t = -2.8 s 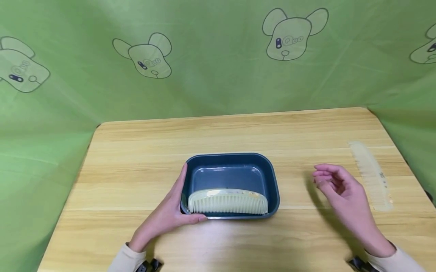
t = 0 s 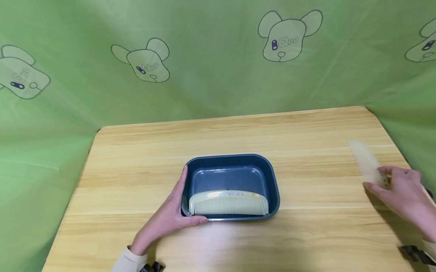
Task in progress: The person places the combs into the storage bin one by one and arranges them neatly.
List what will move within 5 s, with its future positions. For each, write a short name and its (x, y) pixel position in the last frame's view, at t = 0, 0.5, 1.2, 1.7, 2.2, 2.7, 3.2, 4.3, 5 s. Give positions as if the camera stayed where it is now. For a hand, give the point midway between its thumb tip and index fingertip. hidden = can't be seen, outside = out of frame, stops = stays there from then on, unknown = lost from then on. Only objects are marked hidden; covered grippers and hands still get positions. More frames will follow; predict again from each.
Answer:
pale translucent comb: (371, 172) (368, 174) (361, 171) (347, 170) (328, 169) (308, 169) (286, 173) (246, 188) (231, 199)
right hand: (382, 175) (383, 173) (376, 167) (360, 167) (346, 168) (329, 166) (309, 169) (272, 182) (255, 187)

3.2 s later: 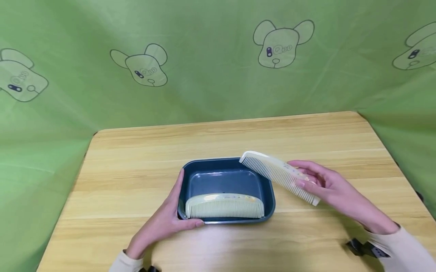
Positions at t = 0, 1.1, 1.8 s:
pale translucent comb: (280, 175) (241, 189) (227, 200)
right hand: (303, 171) (267, 184) (251, 189)

